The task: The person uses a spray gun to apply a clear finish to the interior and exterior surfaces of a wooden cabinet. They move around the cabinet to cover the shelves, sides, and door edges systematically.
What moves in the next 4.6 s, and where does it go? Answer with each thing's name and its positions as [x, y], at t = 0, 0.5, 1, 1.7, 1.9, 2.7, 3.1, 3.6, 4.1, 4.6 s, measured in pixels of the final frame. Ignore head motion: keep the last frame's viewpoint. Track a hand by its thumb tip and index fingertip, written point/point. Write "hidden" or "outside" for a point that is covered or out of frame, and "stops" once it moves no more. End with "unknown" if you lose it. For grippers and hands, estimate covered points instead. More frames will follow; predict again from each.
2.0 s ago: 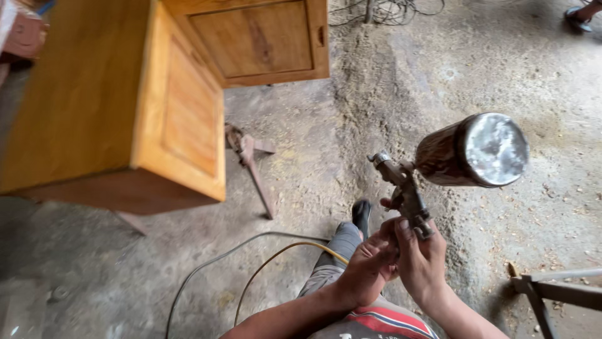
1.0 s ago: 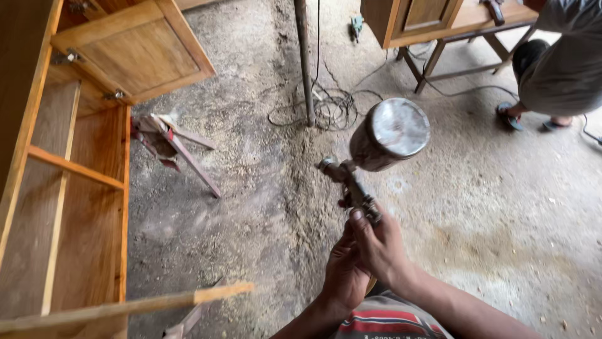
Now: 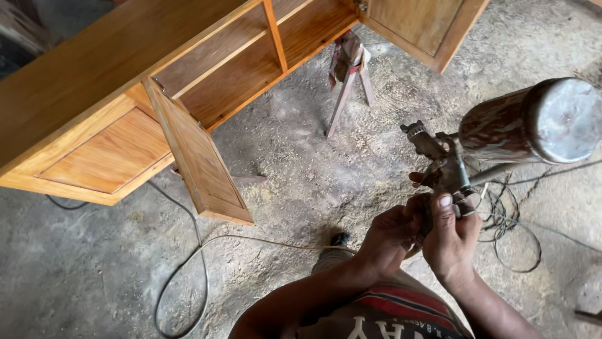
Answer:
metal spray gun with paint cup: [480, 151] [467, 78] [343, 42] [319, 49] [322, 61] [340, 136] [343, 106] [363, 69] [363, 49] [341, 78]
yellowish air hose: [315, 247] [365, 189] [291, 181] [292, 149] [287, 142] [319, 171] [305, 149] [314, 132] [319, 123] [317, 123]
left hand: [414, 222]/[418, 220] [367, 194]/[363, 195] [299, 177]/[294, 184] [295, 148]/[293, 152] [288, 140]/[287, 141] [323, 167]/[320, 167] [317, 144]/[314, 143] [323, 127]/[319, 126] [330, 118]/[325, 118] [327, 119]/[323, 118]
right hand: [445, 193]/[425, 185] [491, 65]/[463, 60] [357, 67]/[356, 80] [328, 67]/[325, 67] [325, 74]/[324, 75] [342, 146]/[340, 143] [346, 120]/[343, 123] [367, 73]/[363, 72] [366, 48]/[365, 53] [345, 76]/[341, 82]

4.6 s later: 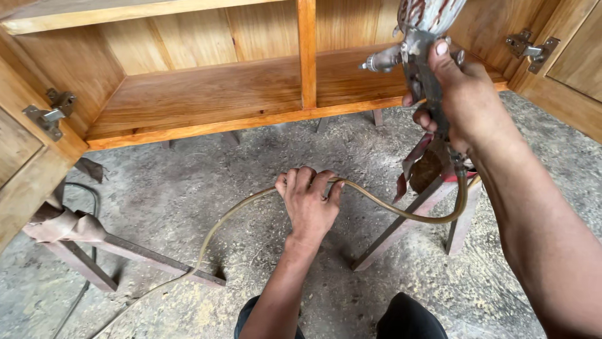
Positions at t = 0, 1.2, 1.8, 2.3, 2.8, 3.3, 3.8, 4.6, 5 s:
metal spray gun with paint cup: [420, 55] [529, 39] [544, 49] [527, 59] [533, 65] outside [583, 75] outside [505, 111]
yellowish air hose: [310, 181] [349, 175] [353, 180] [374, 184] [375, 184] [379, 182] [383, 185] [367, 182] [329, 198]
left hand: [343, 183]/[332, 175] [384, 184]/[373, 175] [389, 187]/[376, 180] [410, 190]/[400, 181] [411, 190]/[402, 181] [414, 190]/[404, 180] [421, 193]/[410, 184] [399, 184]/[390, 180] [359, 199]/[351, 198]
right hand: [439, 42]/[415, 76] [549, 29]/[527, 68] [571, 34]/[543, 66] [526, 66]/[533, 88] [528, 79]/[541, 94] [571, 66]/[578, 71] [579, 95]/[589, 111] outside/[575, 136] [511, 128]/[485, 132]

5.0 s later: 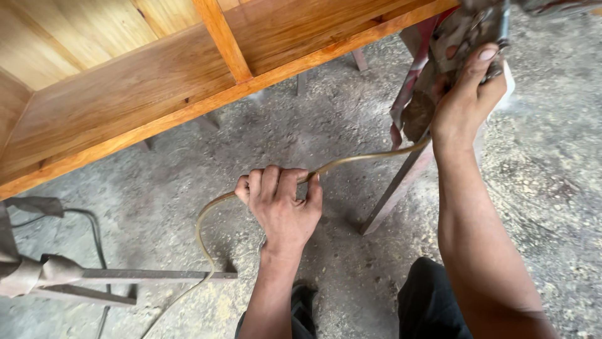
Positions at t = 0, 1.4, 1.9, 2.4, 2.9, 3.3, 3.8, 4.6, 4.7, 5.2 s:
metal spray gun with paint cup: [482, 33] [491, 71] [464, 94] [545, 125] [517, 56] [471, 25] [385, 15] [464, 3] outside [445, 0]
yellowish air hose: [280, 183] [301, 197] [308, 195] [311, 192] [306, 188] [325, 182] [320, 179] stops
left hand: [316, 176]/[305, 177] [337, 187]/[327, 196] [340, 187]/[333, 196] [338, 183]/[334, 190] [334, 179]/[328, 184] [378, 199]/[353, 185] [371, 206]/[351, 183] [374, 201]/[353, 181] [371, 199]/[350, 179] [375, 202]/[354, 182]
right hand: [489, 55]/[461, 66] [492, 95]/[478, 88] [485, 139]/[444, 116] [574, 133]/[522, 131] [570, 107]/[487, 112] [492, 42]/[470, 67] [389, 32]/[410, 40] [444, 33]/[446, 42] [455, 25]/[453, 51] [445, 36]/[463, 34]

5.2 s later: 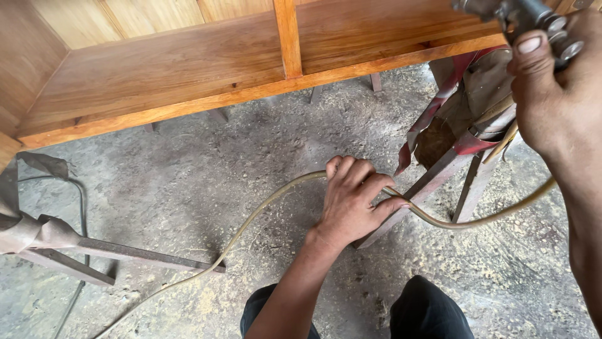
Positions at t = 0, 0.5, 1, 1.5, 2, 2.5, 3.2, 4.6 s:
metal spray gun with paint cup: [527, 19] [524, 28] [529, 25] [581, 17] outside outside [483, 53] [226, 100]
yellowish air hose: [357, 178] [365, 181] [359, 180] [358, 177] [365, 180] [367, 183] [330, 184] [164, 240]
left hand: [409, 210]/[391, 187] [418, 214]/[399, 189] [411, 212]/[391, 190] [408, 206]/[388, 185] [417, 210]/[395, 188] [421, 213]/[401, 191] [373, 183]/[355, 193] [195, 214]/[193, 225]
right hand: [525, 53]/[534, 55] [533, 62]/[546, 74] [536, 52]/[551, 64] [573, 46]/[562, 48] outside/[597, 38] outside [490, 102]/[476, 90] [247, 134]/[239, 134]

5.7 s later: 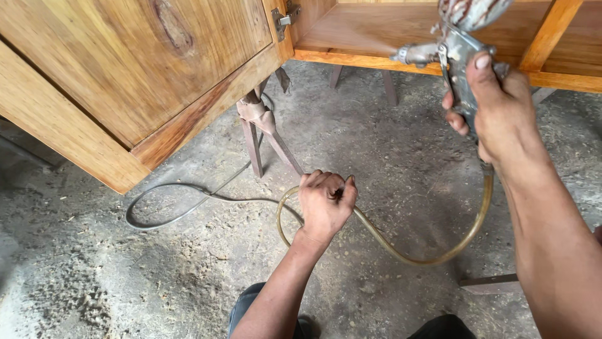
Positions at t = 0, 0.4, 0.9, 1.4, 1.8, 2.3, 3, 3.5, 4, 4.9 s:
metal spray gun with paint cup: [459, 52] [426, 58] [434, 29] [429, 18] [451, 19] [426, 24] [446, 36] [458, 51] outside outside
yellowish air hose: [327, 192] [317, 188] [318, 190] [334, 187] [333, 187] [339, 188] [356, 186] [394, 195] [453, 216] [447, 206]
left hand: [350, 181]/[341, 197] [341, 175]/[333, 190] [341, 178]/[333, 195] [359, 176]/[351, 191] [357, 176]/[349, 191] [363, 178]/[356, 192] [379, 177]/[373, 190] [421, 192]/[411, 203] [488, 222]/[466, 235] [482, 230]/[463, 220]
right hand: [484, 50]/[449, 70] [442, 81]/[412, 80] [438, 40]/[424, 53] [427, 20]/[437, 42] [440, 8]/[438, 17] [427, 24]/[429, 44] [447, 27]/[435, 47] [482, 60]/[480, 92] outside outside

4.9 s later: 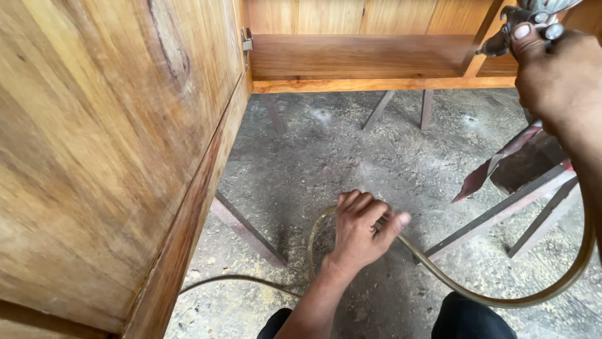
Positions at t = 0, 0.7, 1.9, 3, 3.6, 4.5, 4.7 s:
metal spray gun with paint cup: [527, 26] [401, 16] [354, 19] [363, 33] [383, 20] [406, 45] [417, 26]
yellowish air hose: [369, 214] [321, 198] [317, 187] [317, 191] [316, 192] [334, 196] [334, 195]
left hand: [405, 223]/[384, 221] [357, 225]/[350, 201] [355, 204]/[345, 186] [360, 211]/[351, 195] [359, 212]/[349, 196] [373, 219]/[365, 202] [373, 217]/[365, 201]
right hand: [517, 34]/[526, 66] outside/[407, 12] [358, 23]/[370, 46] [367, 53]/[388, 72] [381, 41]/[401, 58] [400, 62]/[426, 76] [418, 49]/[441, 69]

